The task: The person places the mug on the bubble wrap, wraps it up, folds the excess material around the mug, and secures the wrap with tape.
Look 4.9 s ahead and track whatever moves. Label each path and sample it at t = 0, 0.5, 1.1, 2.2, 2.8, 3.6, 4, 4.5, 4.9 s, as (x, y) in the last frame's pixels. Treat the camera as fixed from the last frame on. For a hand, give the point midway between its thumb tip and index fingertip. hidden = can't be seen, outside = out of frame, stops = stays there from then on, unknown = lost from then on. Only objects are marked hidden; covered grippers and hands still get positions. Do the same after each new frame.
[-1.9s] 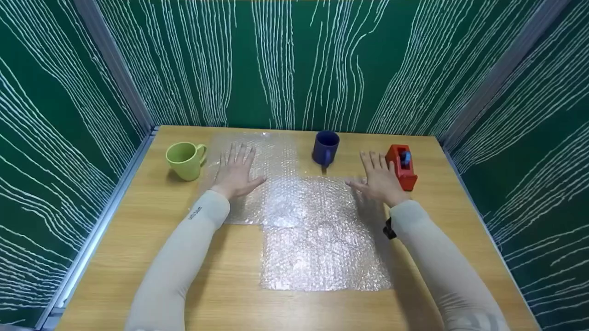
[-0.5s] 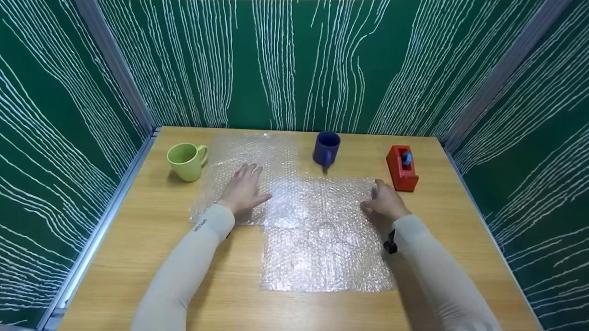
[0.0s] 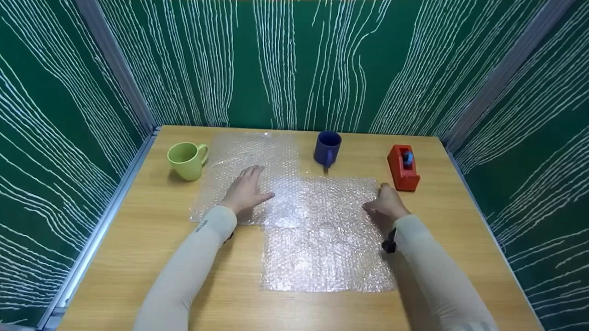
clear bubble wrap sheet: (326, 231) (325, 229) (329, 225) (351, 209) (358, 194) (337, 174) (324, 195) (317, 214) (309, 225)
left hand: (281, 179) (280, 176) (284, 179) (285, 200) (286, 195) (288, 151) (280, 162) (277, 182) (270, 185)
right hand: (384, 195) (382, 194) (385, 181) (404, 157) (411, 137) (416, 128) (399, 151) (386, 178) (374, 191)

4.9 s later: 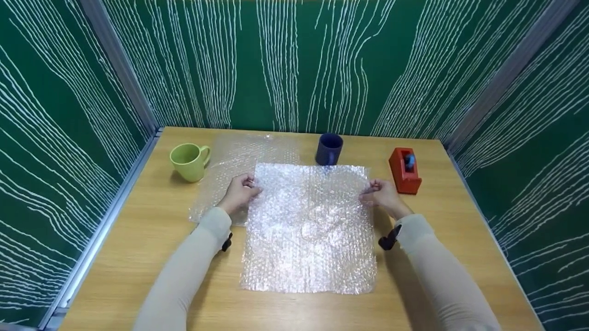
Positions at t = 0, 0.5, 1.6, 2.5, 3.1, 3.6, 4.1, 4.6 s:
right hand: (375, 193) (372, 190) (354, 158) (346, 152) (341, 152) (343, 156) (351, 153) (351, 154)

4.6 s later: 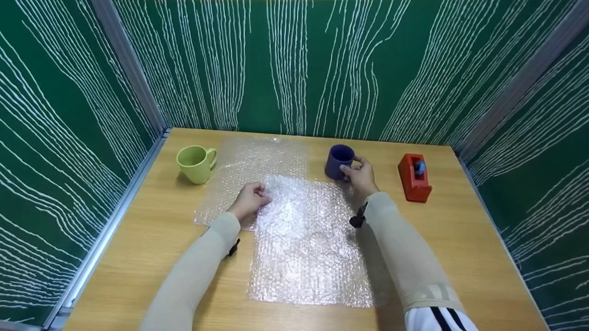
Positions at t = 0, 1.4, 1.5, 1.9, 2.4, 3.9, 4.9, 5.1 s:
dark blue mug: (339, 162) (334, 164) (334, 165) (332, 173) (327, 189) (320, 217) stops
left hand: (281, 196) (278, 194) (277, 194) (278, 192) (277, 192) (276, 191) (278, 190) (281, 182)
right hand: (359, 160) (354, 160) (354, 161) (352, 170) (347, 185) (341, 213) stops

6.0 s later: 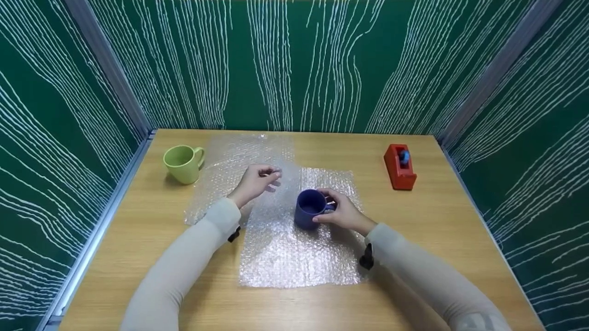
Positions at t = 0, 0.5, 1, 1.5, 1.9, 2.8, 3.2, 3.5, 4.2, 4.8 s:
left hand: (292, 172) (304, 178) (313, 184) (313, 193) (305, 201) (311, 209) (316, 190) stops
right hand: (326, 204) (327, 189) (322, 171) (320, 180) (328, 185) (332, 205) (333, 207) (336, 207) (345, 199) (346, 205)

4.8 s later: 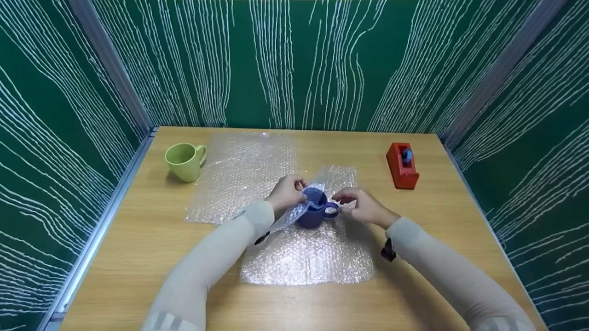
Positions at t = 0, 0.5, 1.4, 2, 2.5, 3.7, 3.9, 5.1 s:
right hand: (348, 203) (354, 211) (366, 238) (369, 246) (368, 245) (369, 216) (373, 211) (346, 200)

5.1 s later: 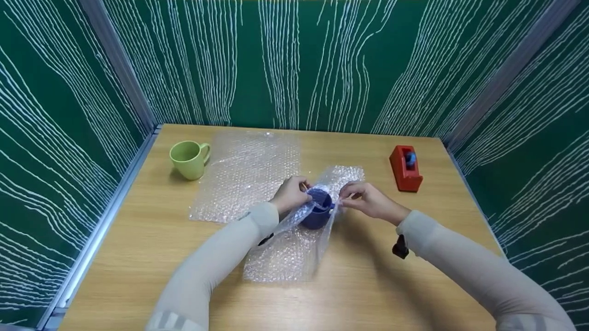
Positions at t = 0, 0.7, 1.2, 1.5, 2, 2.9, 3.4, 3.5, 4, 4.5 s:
right hand: (350, 202) (336, 193) (335, 193) (335, 193) (334, 202) (333, 213) (335, 210) (339, 205) (356, 201) (362, 201)

